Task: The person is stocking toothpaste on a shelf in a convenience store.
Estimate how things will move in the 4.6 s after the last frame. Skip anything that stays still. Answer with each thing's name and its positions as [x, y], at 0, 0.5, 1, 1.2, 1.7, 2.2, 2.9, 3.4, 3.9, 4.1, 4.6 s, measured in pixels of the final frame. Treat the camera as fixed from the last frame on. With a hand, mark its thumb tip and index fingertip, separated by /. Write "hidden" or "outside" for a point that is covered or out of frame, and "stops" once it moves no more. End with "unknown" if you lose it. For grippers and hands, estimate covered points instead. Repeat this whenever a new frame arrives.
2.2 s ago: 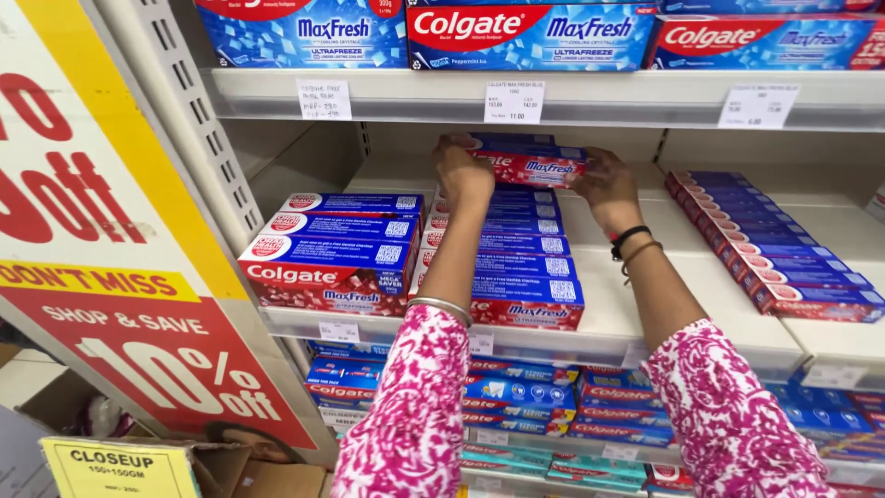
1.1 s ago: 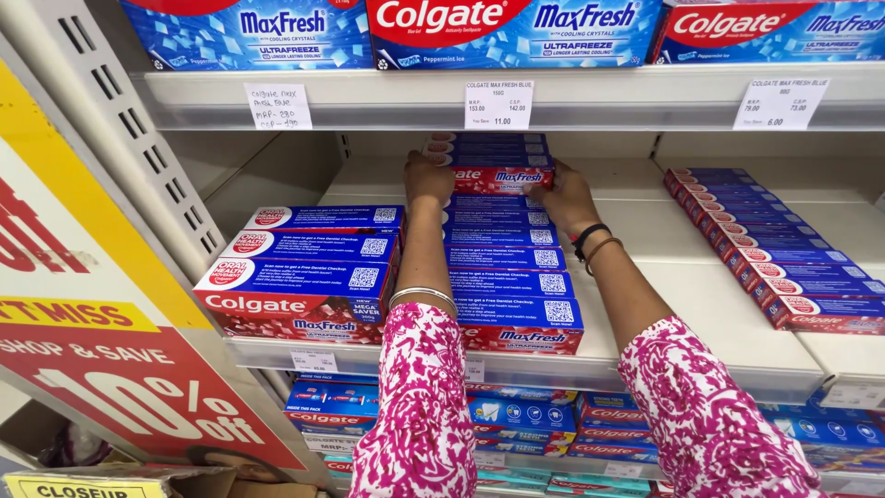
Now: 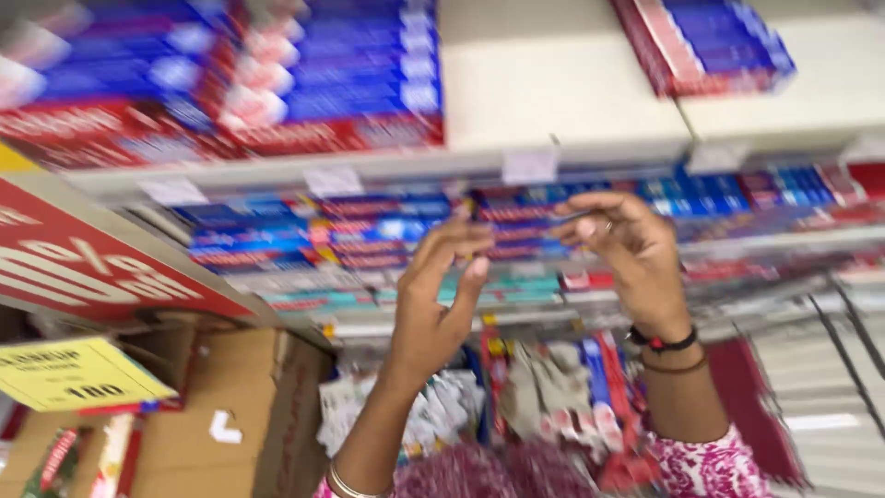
red and blue Colgate MaxFresh box: hidden [607, 371] [591, 382] [576, 380] [510, 387] [533, 415] [533, 412] [542, 414] [540, 412] [532, 412] [536, 396]
beige cleaning cloth: [542, 387] [542, 387] [542, 387] [542, 387] [543, 395] [531, 376] [552, 348] [561, 341] [568, 343] [544, 366] [559, 349]
left hand: [481, 257]/[487, 239] [565, 409]/[570, 404] [579, 408]/[576, 405] [588, 390]/[571, 378] [492, 393]/[518, 393] [516, 406]/[526, 392] [528, 409]/[517, 385] [550, 420]/[521, 377] [530, 407]/[531, 389] [518, 394]/[512, 376] [519, 400]/[523, 384]
right hand: [581, 228]/[575, 204] [583, 417]/[604, 386] [606, 426]/[604, 412] [594, 434]/[593, 404] [539, 406]/[542, 366] [527, 384]/[533, 351] [541, 357]/[563, 347] [562, 344]/[560, 343] [564, 349]/[556, 343] [546, 372]/[542, 355] [555, 346]/[539, 343]

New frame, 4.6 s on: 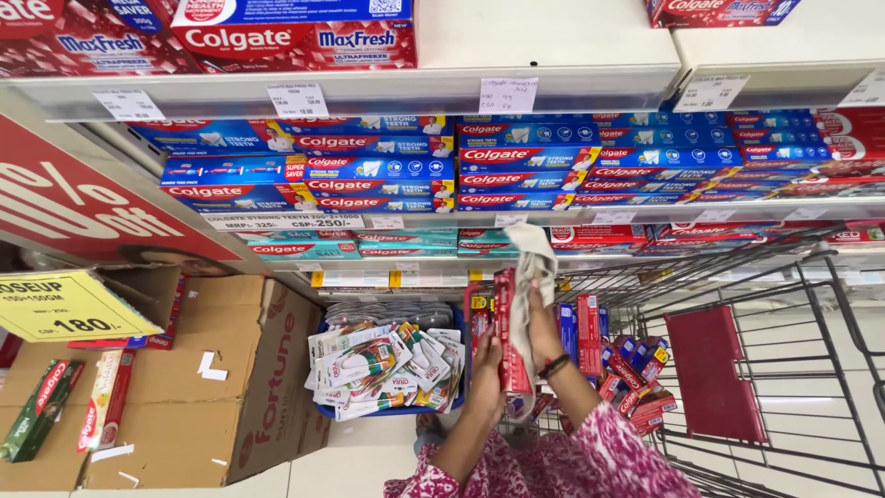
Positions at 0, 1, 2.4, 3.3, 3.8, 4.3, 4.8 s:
red and blue Colgate MaxFresh box: [510, 335] [492, 342] [475, 327] [483, 276] [401, 66] outside outside
beige cleaning cloth: [532, 284] [510, 315] [530, 318] [494, 336] stops
left hand: [493, 337]/[499, 324] [491, 336]/[494, 316] [459, 323]/[479, 322] [429, 303]/[431, 287] [339, 112]/[260, 50] outside outside
right hand: [532, 287]/[518, 286] [526, 324]/[508, 320] [533, 339]/[557, 321] [556, 260]/[555, 236] [529, 97]/[559, 13] outside outside

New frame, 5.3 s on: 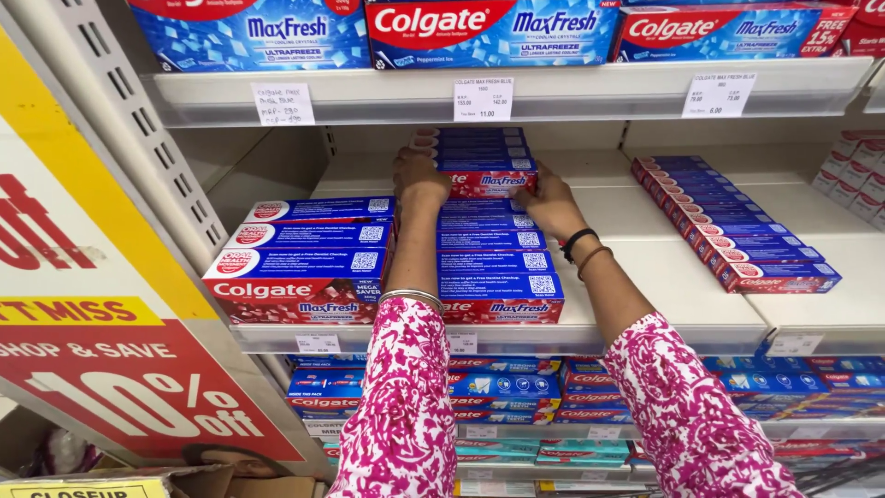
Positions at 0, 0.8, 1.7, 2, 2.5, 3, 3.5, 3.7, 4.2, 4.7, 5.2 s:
left hand: [441, 181]/[405, 155] [540, 318]/[537, 302] outside outside outside outside outside outside outside outside outside
right hand: [512, 191]/[517, 168] [626, 307]/[625, 284] outside outside outside outside outside outside outside outside outside

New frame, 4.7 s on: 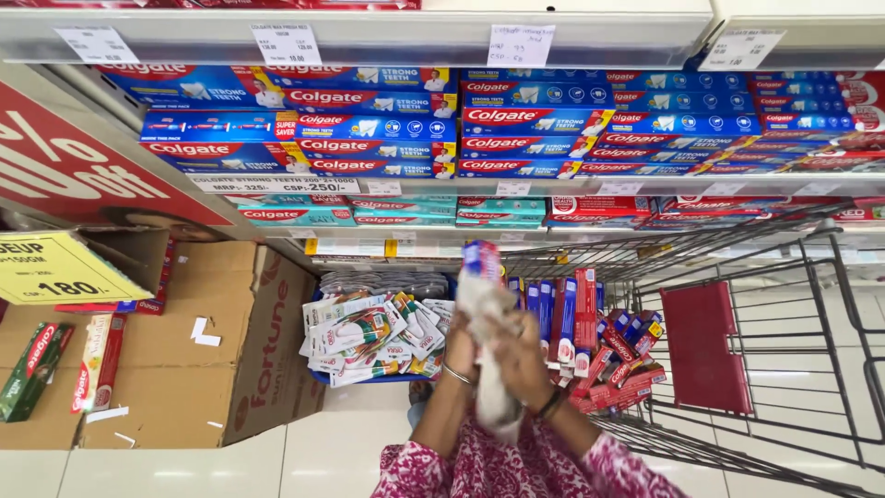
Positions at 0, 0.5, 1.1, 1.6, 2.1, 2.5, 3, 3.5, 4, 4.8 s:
red and blue Colgate MaxFresh box: [481, 293] [461, 290] [444, 287] [469, 296] [491, 301] [501, 305] [444, 301] [462, 297] [495, 327] [477, 331]
beige cleaning cloth: [491, 346] [475, 342] [470, 359] [491, 357] [511, 340] [514, 345] [485, 360] [497, 356] [548, 308] [527, 328]
left hand: [469, 307]/[492, 299] [455, 300]/[475, 286] [447, 300]/[431, 282] [468, 306]/[468, 276] [486, 318]/[485, 298] [478, 306]/[490, 299] [429, 298]/[462, 286] [448, 297]/[473, 296] [477, 302]/[500, 312] [470, 317]/[488, 327]
right hand: [498, 338]/[489, 316] [487, 315]/[490, 285] [485, 319]/[481, 308] [496, 316]/[490, 312] [517, 286]/[509, 285] [521, 290]/[511, 288] [484, 334]/[481, 316] [475, 360]/[490, 322] [549, 300]/[546, 290] [542, 282]/[544, 284]

